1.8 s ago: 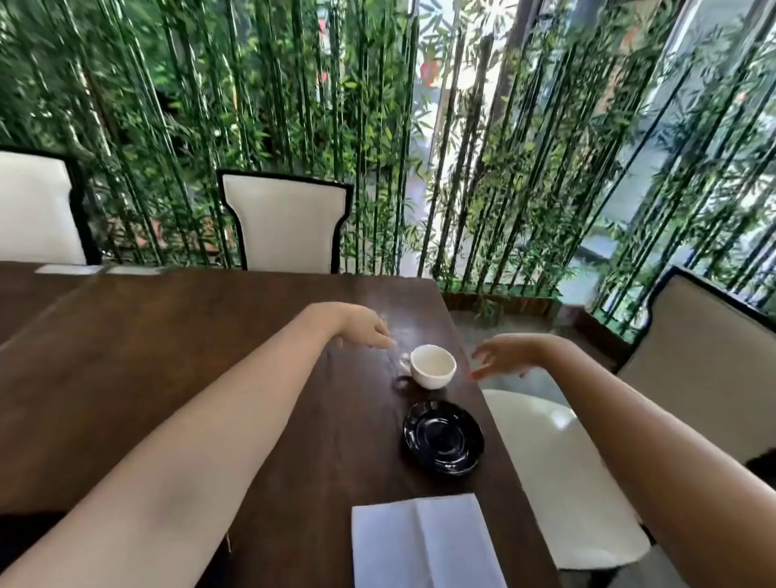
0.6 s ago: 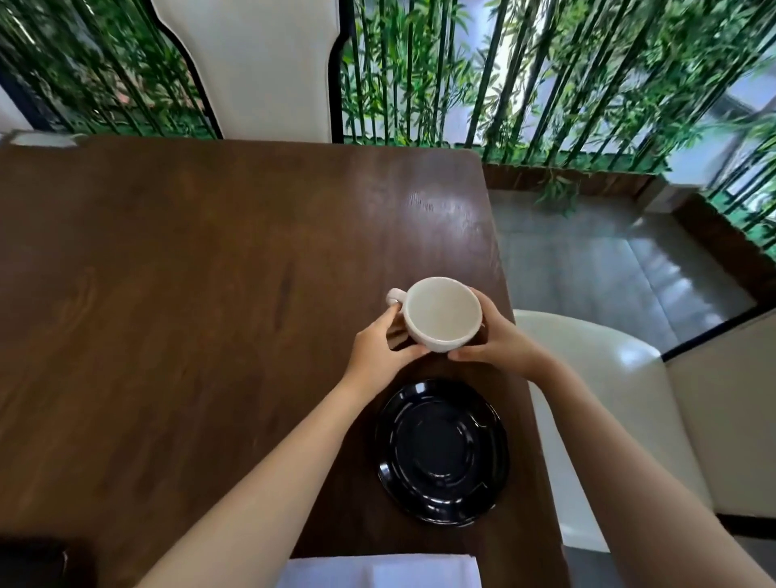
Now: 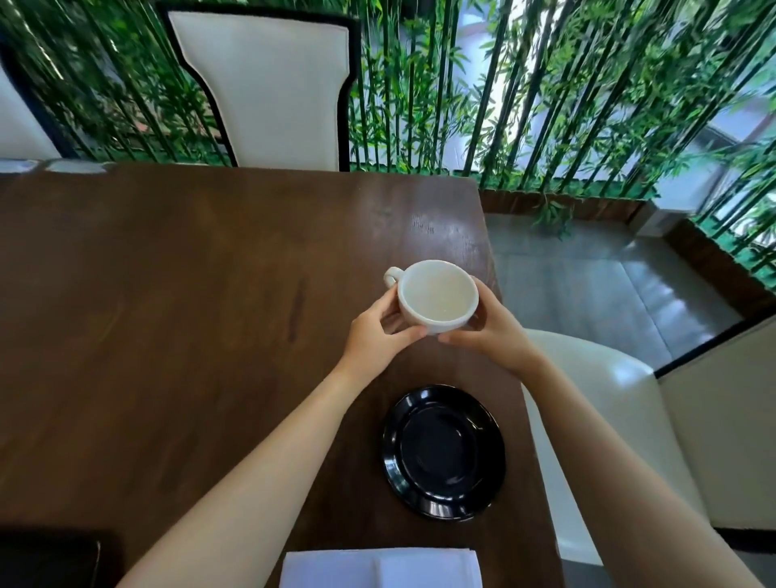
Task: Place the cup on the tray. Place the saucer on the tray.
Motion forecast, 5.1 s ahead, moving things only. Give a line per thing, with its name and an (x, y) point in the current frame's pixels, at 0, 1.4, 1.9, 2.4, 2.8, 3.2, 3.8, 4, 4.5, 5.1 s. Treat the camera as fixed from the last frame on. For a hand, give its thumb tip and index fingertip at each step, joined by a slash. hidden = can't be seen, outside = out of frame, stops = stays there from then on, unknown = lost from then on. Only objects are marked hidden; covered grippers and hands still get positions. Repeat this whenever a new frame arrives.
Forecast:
white cup: (436, 296) outside outside outside outside outside stops
left hand: (429, 329)/(406, 282) outside outside outside outside outside outside outside/(20, 477) (322, 502)/(336, 446) (390, 429)/(382, 392)
right hand: (440, 343)/(450, 281) outside outside outside outside outside outside (108, 579)/(149, 450) (446, 562)/(444, 460) (501, 457)/(505, 421)

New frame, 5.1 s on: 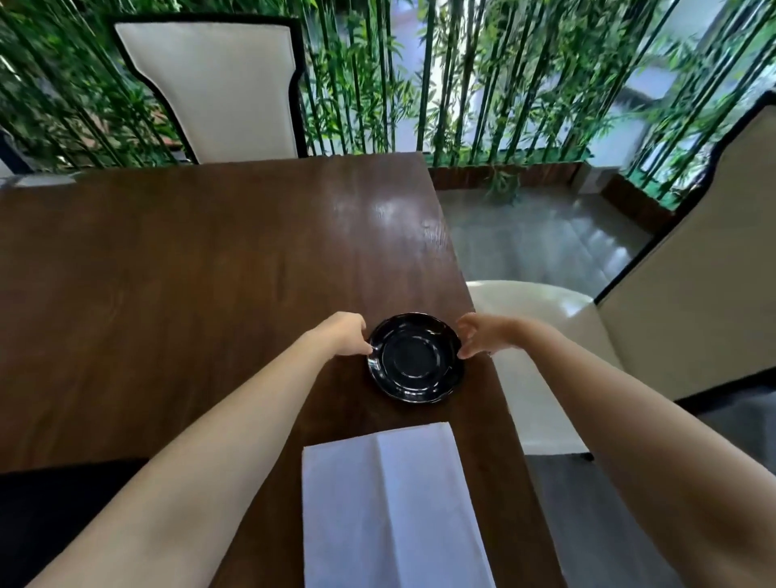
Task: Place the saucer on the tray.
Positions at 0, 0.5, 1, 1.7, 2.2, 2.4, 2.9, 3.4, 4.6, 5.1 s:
black saucer: (415, 358) (414, 360) (411, 362) (355, 342) (185, 407) (72, 482) outside outside outside outside
left hand: (372, 348)/(362, 326) (382, 353)/(373, 340) (376, 356)/(379, 337) (308, 350)/(304, 312) (77, 457)/(85, 406) outside outside outside outside outside
right hand: (460, 354)/(462, 333) (440, 354)/(433, 322) (447, 357)/(427, 321) (400, 339)/(370, 297) (231, 398)/(181, 362) (108, 465)/(64, 427) outside outside outside outside

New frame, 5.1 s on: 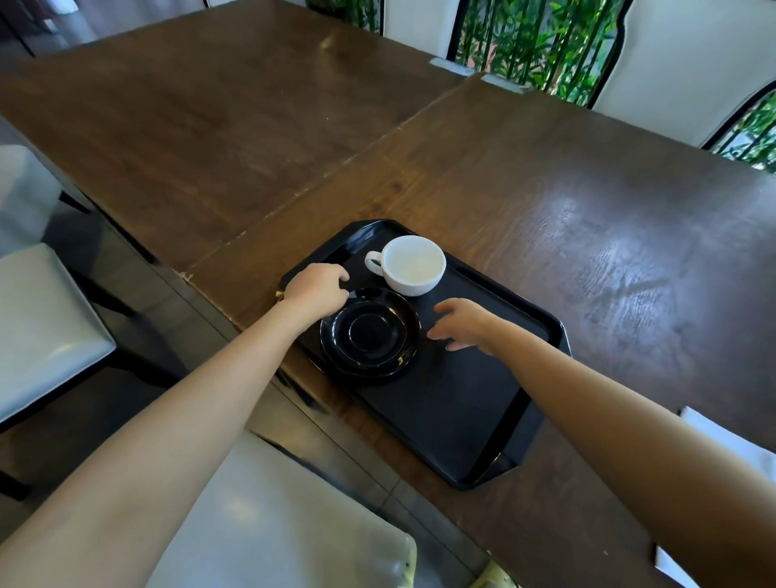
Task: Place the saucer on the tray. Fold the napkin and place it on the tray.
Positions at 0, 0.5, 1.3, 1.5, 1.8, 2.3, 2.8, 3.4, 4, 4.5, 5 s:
white cloth napkin: (731, 467) (731, 467) (731, 467) (731, 467) outside outside outside outside outside outside outside
left hand: (346, 288)/(347, 273) (504, 336)/(500, 322) (726, 444)/(716, 418) (738, 455)/(742, 432) outside outside outside outside (720, 463)/(720, 458) (693, 398)/(684, 389) (676, 393)/(667, 389)
right hand: (427, 336)/(432, 309) (560, 368)/(551, 343) outside outside outside outside outside outside outside outside outside

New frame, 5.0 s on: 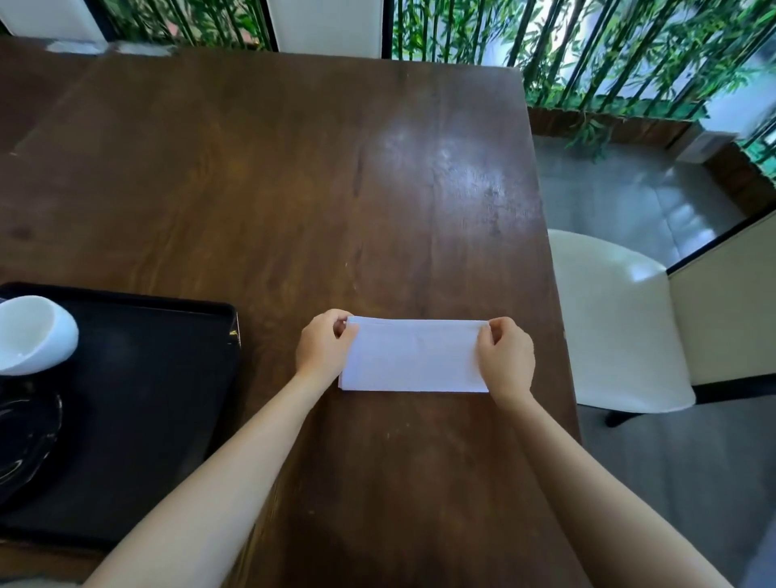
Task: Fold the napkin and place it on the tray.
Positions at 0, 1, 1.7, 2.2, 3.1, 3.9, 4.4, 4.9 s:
white cloth napkin: (415, 355) (415, 356) (416, 356) (429, 356) (423, 360) (412, 358) (387, 365) (381, 377)
left hand: (349, 321)/(349, 318) (384, 345)/(375, 318) (384, 348)/(366, 312) (428, 332)/(417, 298) (409, 340)/(401, 299) (422, 374)/(418, 335) (413, 407)/(420, 394) (367, 386)/(375, 380)
right hand: (491, 325)/(487, 328) (396, 352)/(399, 316) (455, 345)/(467, 310) (457, 344)/(468, 310) (472, 410)/(465, 376) (476, 416)/(479, 419) (423, 428)/(425, 404) (408, 367)/(414, 378)

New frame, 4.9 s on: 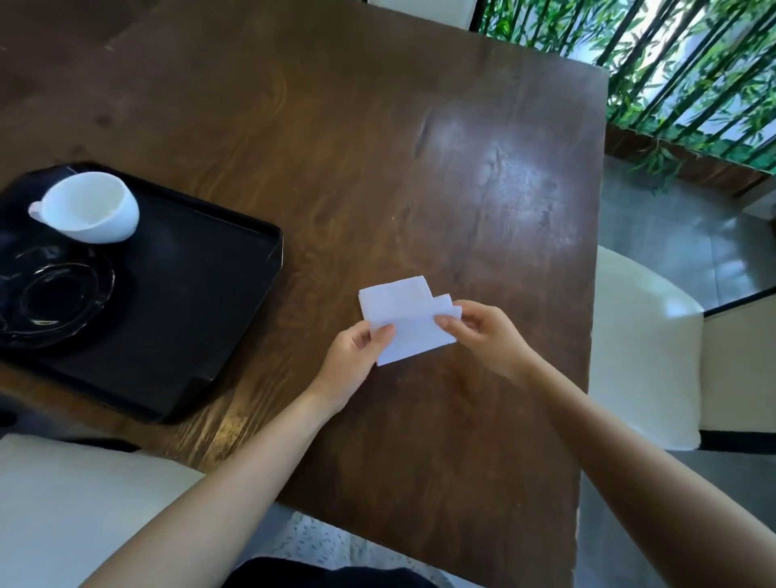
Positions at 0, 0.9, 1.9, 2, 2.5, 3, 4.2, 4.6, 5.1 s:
left hand: (394, 324)/(402, 322) (362, 288)/(368, 288) (362, 285)/(368, 289) (362, 285)/(367, 288) (364, 290)/(365, 290) (402, 304)/(390, 274) (390, 305)/(373, 271) (394, 308)/(376, 273) (393, 297)/(385, 273)
right hand: (436, 317)/(438, 331) (423, 277)/(423, 286) (424, 275)/(424, 284) (423, 274)/(426, 285) (423, 281)/(422, 283) (423, 278)/(425, 285) (402, 306)/(406, 272) (402, 319)/(411, 276) (411, 328)/(419, 279)

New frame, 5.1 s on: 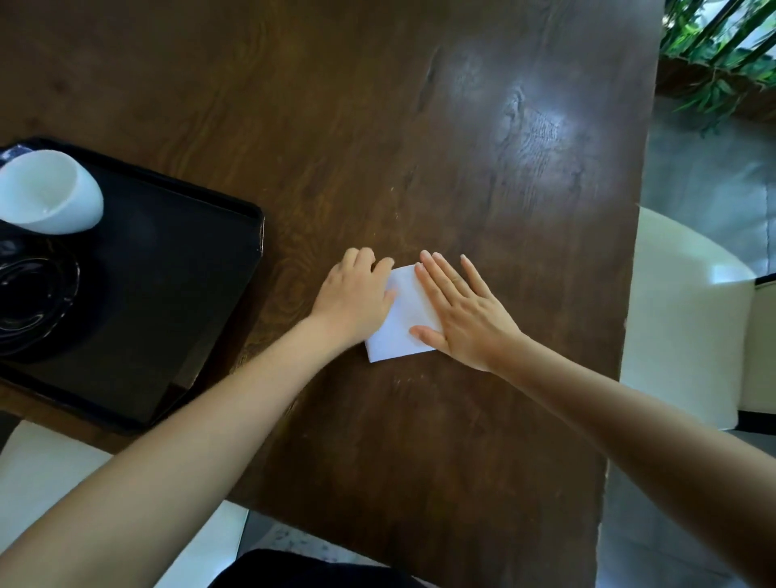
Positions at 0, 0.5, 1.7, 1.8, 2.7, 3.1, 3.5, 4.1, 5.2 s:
white cup: (47, 192) (47, 192) (47, 192) (47, 192) (47, 192) (47, 192) (47, 192) (44, 187) (35, 167)
white cloth napkin: (405, 314) (404, 313) (203, 272) (176, 278) (149, 284) (142, 279) stops
left hand: (393, 285)/(384, 256) (412, 273)/(402, 271) (151, 285)/(152, 283) (132, 295)/(136, 294) (113, 319)/(123, 317) (117, 310)/(122, 273) (54, 267)/(41, 229) (2, 211)/(21, 191) outside
right hand: (413, 321)/(422, 263) (414, 320)/(430, 257) (233, 214)/(272, 253) (201, 220)/(241, 252) (164, 245)/(174, 231) (142, 330)/(161, 237) (114, 280)/(149, 203) (66, 219)/(70, 161) (77, 232)/(87, 199)

